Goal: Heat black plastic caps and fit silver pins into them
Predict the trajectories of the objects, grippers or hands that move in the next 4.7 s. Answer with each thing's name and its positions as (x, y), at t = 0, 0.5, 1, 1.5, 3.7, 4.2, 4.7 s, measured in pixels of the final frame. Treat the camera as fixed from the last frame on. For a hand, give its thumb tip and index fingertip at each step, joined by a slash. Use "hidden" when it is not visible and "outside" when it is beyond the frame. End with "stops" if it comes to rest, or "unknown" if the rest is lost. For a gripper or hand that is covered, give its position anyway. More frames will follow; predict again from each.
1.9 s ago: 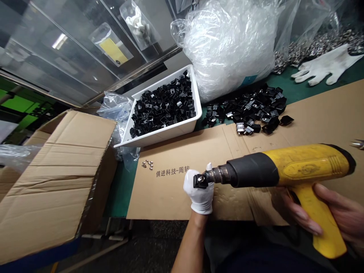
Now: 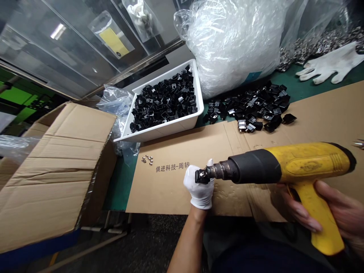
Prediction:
yellow heat gun: (293, 168) (295, 169) (296, 168) (293, 168) (302, 168) outside outside
red and black pliers: (201, 185) (199, 187) (204, 176) (200, 170) (196, 167) hidden hidden
black plastic cap: (202, 176) (198, 179) (209, 183) (204, 179) (199, 173) hidden hidden
silver pin: (202, 174) (198, 177) (208, 183) (204, 178) hidden hidden hidden
left hand: (209, 164)/(203, 178) (208, 163)/(204, 179) (209, 165)/(211, 161) (204, 160)/(206, 161) (203, 158)/(202, 158) unknown
right hand: (312, 185)/(284, 189) (311, 186)/(286, 195) (312, 185)/(290, 195) (312, 184)/(286, 190) (322, 183)/(287, 184) outside outside

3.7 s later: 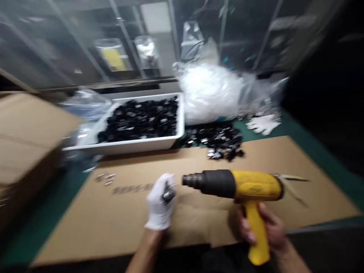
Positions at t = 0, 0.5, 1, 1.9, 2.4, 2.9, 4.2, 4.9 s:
yellow heat gun: (246, 191) (362, 152) (323, 152) hidden hidden (295, 156) hidden hidden
red and black pliers: (166, 188) hidden hidden (186, 212) (181, 209) (174, 229) (177, 225) (185, 245)
black plastic cap: (168, 196) hidden hidden (170, 193) (174, 187) (178, 200) (187, 202) (188, 224)
metal hex key: hidden (246, 192) (246, 192) (246, 192) (246, 192) (244, 185) (200, 199) (196, 217)
silver pin: hidden hidden hidden (170, 188) (174, 183) (179, 196) (191, 200) (190, 220)
right hand: (258, 204)/(238, 206) (345, 162)/(341, 158) (320, 158)/(332, 151) (206, 242)/(196, 224) (218, 265)/(209, 224) (247, 188)/(249, 187) (206, 205)/(198, 196) (201, 221)/(194, 216)

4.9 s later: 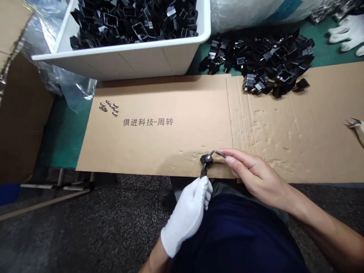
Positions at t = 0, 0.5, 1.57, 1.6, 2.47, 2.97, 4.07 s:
metal hex key: (225, 156) (216, 160) (217, 164) (218, 163) (218, 158) (217, 158) (221, 155)
left hand: (206, 177)/(212, 193) (205, 179)/(212, 194) (207, 181)/(213, 194) (207, 181)/(213, 193) (209, 184)/(212, 193) (209, 179)/(213, 194) (212, 182)/(214, 193)
right hand: (228, 160)/(216, 155) (225, 170)/(215, 158) (225, 178)/(219, 161) (225, 177)/(220, 161) (227, 165)/(218, 158) (226, 166)/(217, 157) (227, 158)/(218, 155)

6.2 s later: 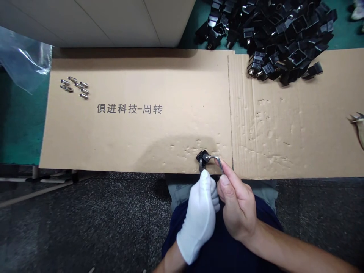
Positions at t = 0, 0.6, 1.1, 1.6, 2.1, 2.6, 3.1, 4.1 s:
red and black pliers: (202, 173) (203, 174) (202, 172) (201, 172) (204, 179) (204, 178) (198, 177) (195, 177)
metal hex key: (221, 168) (221, 169) (221, 170) (221, 170) (224, 169) (222, 168) (214, 166) (216, 177)
left hand: (212, 172)/(217, 189) (211, 174)/(216, 186) (212, 173)/(213, 186) (210, 172)/(207, 193) (219, 194)/(211, 194) (222, 191)/(208, 195) (212, 194)/(200, 192) (204, 197)/(196, 192)
right hand: (222, 182)/(216, 162) (218, 183)/(219, 162) (216, 186)/(218, 161) (225, 180)/(220, 204) (218, 179)/(216, 197) (204, 180)/(203, 174) (195, 180)/(192, 172) (219, 177)/(212, 198)

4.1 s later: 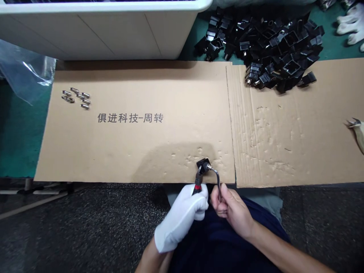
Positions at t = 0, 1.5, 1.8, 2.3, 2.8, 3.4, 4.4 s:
red and black pliers: (197, 187) (195, 186) (195, 186) (196, 187) (196, 187) (197, 188) (214, 184)
black plastic cap: (204, 165) (201, 164) (200, 164) (202, 164) (202, 165) (202, 163) (217, 160)
metal hex key: (219, 185) (220, 193) (222, 193) (228, 185) (234, 175) (242, 148) (242, 157)
silver pin: (209, 167) (214, 173) (214, 172) (218, 166) (220, 155) (220, 149) hidden
left hand: (207, 207)/(199, 202) (208, 210)/(198, 202) (208, 210)/(198, 202) (207, 211)/(196, 202) (208, 211)/(198, 202) (211, 210)/(199, 202) (226, 204)/(215, 203)
right hand: (223, 185)/(216, 209) (227, 196)/(247, 215) (231, 196)/(253, 221) (237, 188)/(261, 208) (241, 181)/(257, 197) (252, 154)/(250, 169) (249, 157)/(253, 173)

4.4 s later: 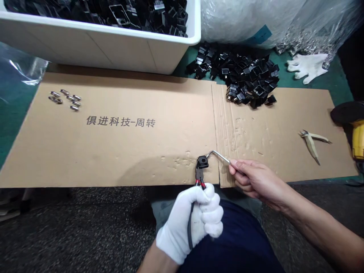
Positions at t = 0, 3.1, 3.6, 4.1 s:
red and black pliers: (200, 184) outside (225, 92) (231, 74)
metal hex key: (224, 159) hidden (265, 143) (265, 143)
left hand: (209, 200)/(200, 202) (118, 2)/outside (220, 97)/(220, 89) (228, 75)/(224, 69)

